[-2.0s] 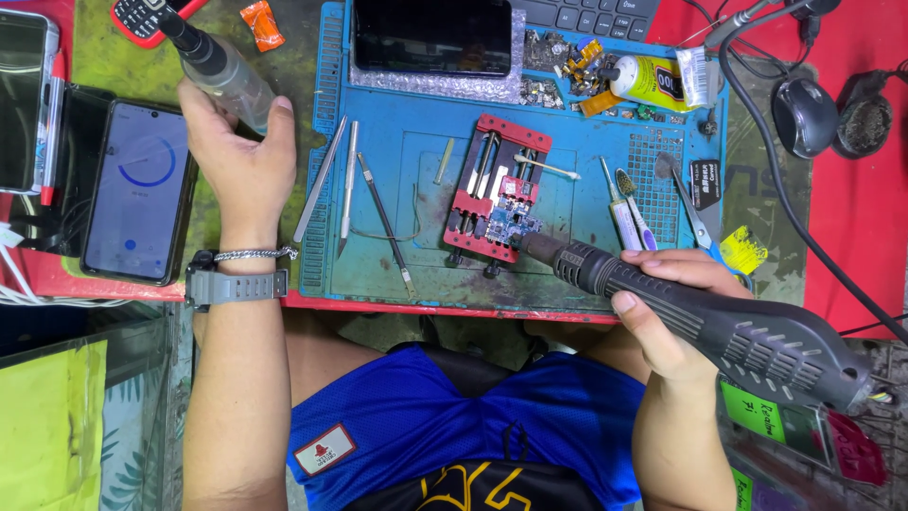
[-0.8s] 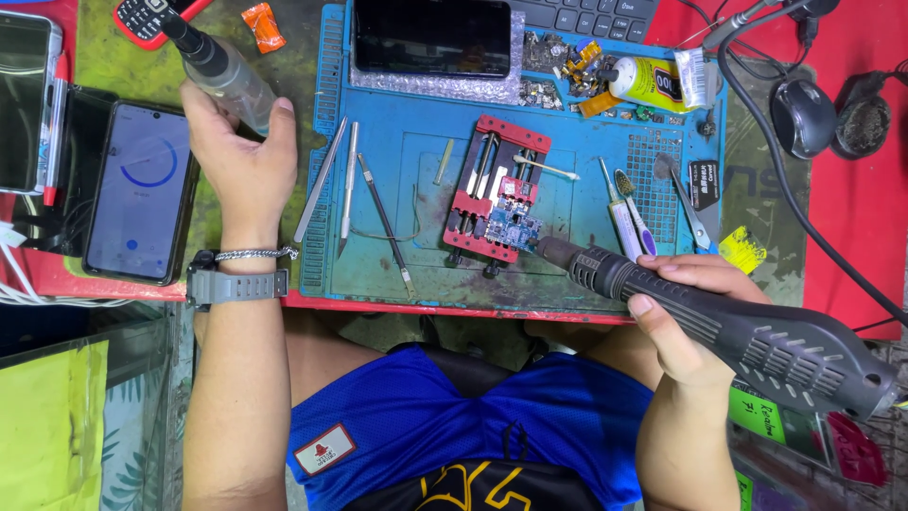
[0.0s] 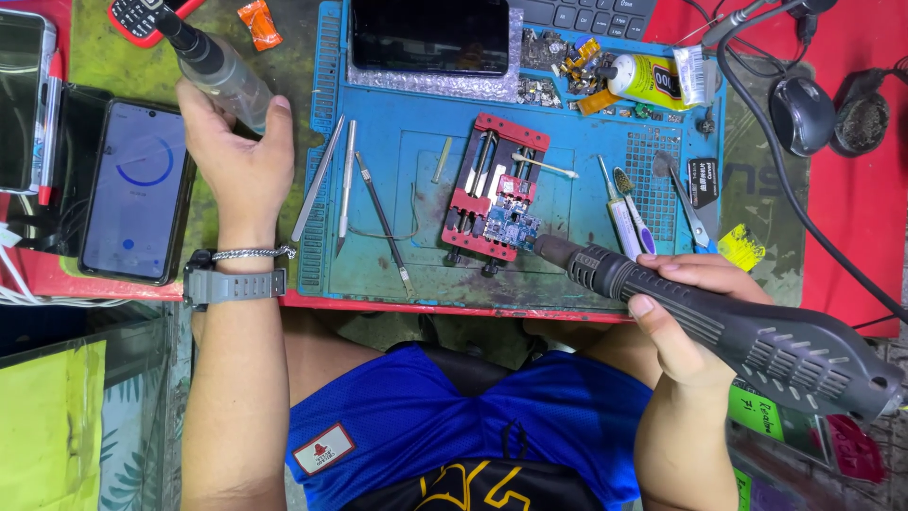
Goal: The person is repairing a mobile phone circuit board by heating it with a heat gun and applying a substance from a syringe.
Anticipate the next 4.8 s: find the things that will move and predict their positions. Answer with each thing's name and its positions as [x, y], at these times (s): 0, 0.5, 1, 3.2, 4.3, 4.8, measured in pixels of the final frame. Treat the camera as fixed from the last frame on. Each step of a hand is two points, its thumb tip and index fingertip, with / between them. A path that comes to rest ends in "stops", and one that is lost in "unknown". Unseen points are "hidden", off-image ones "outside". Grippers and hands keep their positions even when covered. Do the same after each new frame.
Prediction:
black heat gun: [721, 325] [725, 326] [741, 320] hidden hidden hidden
left hand: [278, 100]/[234, 87] [278, 100]/[233, 87] [278, 99]/[233, 87] [282, 113]/[193, 64] [415, 267]/[410, 255] [402, 284]/[387, 272]
right hand: [637, 295]/[669, 277] [643, 297]/[674, 279] [716, 316]/[711, 279] outside [658, 292]/[664, 285] [631, 261]/[645, 240]

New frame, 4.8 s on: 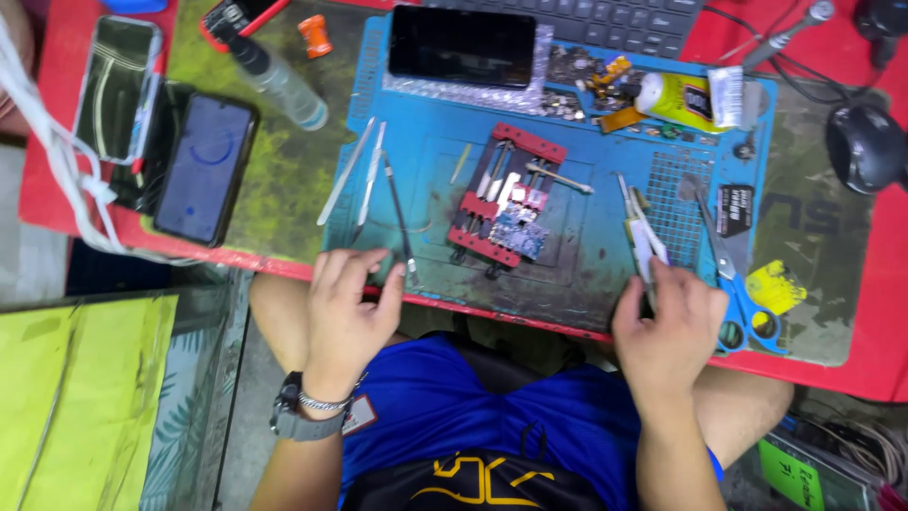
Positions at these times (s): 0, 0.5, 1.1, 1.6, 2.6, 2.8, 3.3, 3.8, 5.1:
flux syringe: [640, 247] [601, 276] [647, 254] [640, 250] [636, 250] [632, 252] stops
metal tweezers: [346, 172] [346, 172] [346, 172] [354, 157] [450, 221] [468, 200] [462, 199] [472, 198] [481, 200]
left hand: [399, 267]/[387, 254] [367, 247]/[360, 237] [427, 253]/[428, 242] [344, 210]/[344, 199] [436, 231]/[449, 217] [448, 205]/[461, 196] [444, 200]/[454, 192] [451, 197]/[464, 193] [461, 204]/[468, 195]
right hand: [639, 278]/[655, 257] [607, 301]/[620, 280] [655, 280]/[667, 263] [658, 277]/[665, 263] [650, 280]/[661, 263] stops

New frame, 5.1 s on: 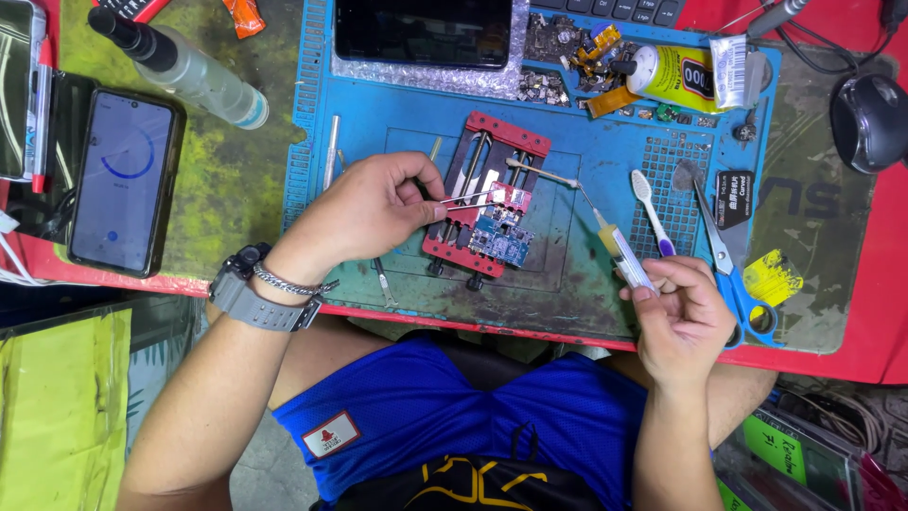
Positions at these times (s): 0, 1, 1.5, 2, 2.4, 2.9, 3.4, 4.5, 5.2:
flux syringe: [620, 253] [618, 252] [618, 252] [619, 253] [618, 253] [619, 253] [616, 250] [624, 260] [510, 113]
metal tweezers: [457, 203] [456, 197] [458, 195] [442, 182] [481, 262] [405, 247] [350, 229] [360, 256] [379, 255]
red clamp holder with circuit board: [485, 197] [485, 197] [485, 197] [485, 197] [486, 196] [433, 185] [381, 170] [384, 175] [390, 173]
left hand: [435, 214]/[442, 203] [436, 210]/[438, 196] [438, 202]/[439, 193] [451, 222]/[420, 221] [495, 276]/[450, 264] [438, 266]/[391, 253] [414, 248]/[348, 248] [413, 251]/[353, 261] [418, 253]/[362, 257]
right hand: [638, 284]/[652, 266] [637, 285]/[650, 264] [636, 284]/[649, 265] [638, 285]/[651, 265] [638, 284]/[650, 264] [638, 285]/[650, 265] [635, 283]/[646, 262] [618, 287]/[644, 253] [466, 183]/[476, 145]

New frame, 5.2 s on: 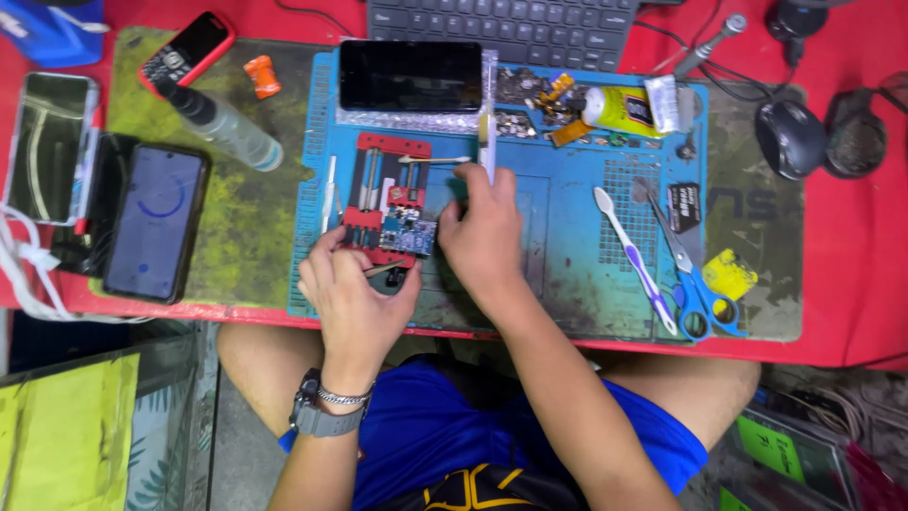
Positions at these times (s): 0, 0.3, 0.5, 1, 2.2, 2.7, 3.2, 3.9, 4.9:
flux syringe: [487, 146] [644, 146] [697, 164] [608, 258] [605, 257] [605, 255] [607, 255] [601, 271] [603, 242]
metal tweezers: [380, 268] [407, 268] [409, 266] [374, 225] [407, 200] [429, 193] [517, 248] [452, 327] [453, 319]
red clamp holder with circuit board: [387, 202] [404, 206] [413, 203] [405, 205] stops
left hand: [414, 269]/[366, 273] [431, 272]/[388, 272] [431, 273]/[390, 272] [361, 248]/[351, 241] [392, 210]/[399, 195] [412, 202]/[416, 185] [489, 239]/[492, 232] [428, 344]/[433, 325] [435, 342]/[442, 320]
right hand: [454, 207]/[460, 174] [589, 215]/[588, 183] [641, 217]/[648, 194] [585, 288]/[573, 284] [582, 288]/[570, 281] [584, 287]/[571, 279] [586, 287]/[574, 278] [595, 294]/[615, 259] [533, 313]/[536, 298]

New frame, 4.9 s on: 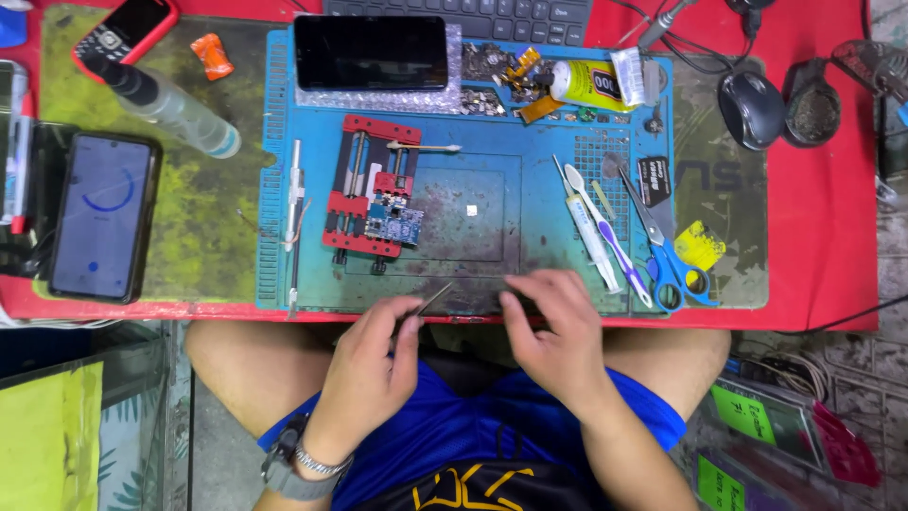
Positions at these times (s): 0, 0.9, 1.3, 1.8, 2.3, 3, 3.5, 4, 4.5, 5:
metal tweezers: [428, 301] [455, 244] [453, 234] stops
left hand: [411, 324]/[418, 302] [437, 282]/[440, 251] [434, 273]/[437, 247] stops
right hand: [510, 290]/[512, 274] [513, 230]/[506, 224] [511, 228]/[504, 220] [514, 226]/[498, 221] [515, 217]/[499, 213] [515, 212]/[498, 211] [516, 213]/[499, 212] [511, 214]/[494, 212] [510, 212]/[498, 212] [503, 219]/[493, 219]

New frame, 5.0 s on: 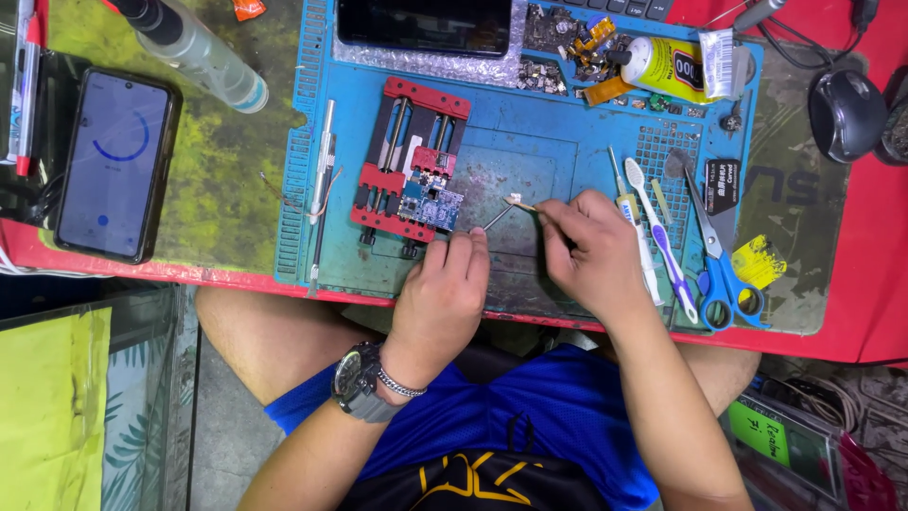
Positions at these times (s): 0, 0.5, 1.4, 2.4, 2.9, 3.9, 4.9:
left hand: [473, 263]/[477, 235] [473, 261]/[478, 234] [472, 262]/[476, 236] [468, 265]/[475, 235] [470, 264]/[475, 233] [469, 223]/[476, 231] [461, 247]/[471, 240]

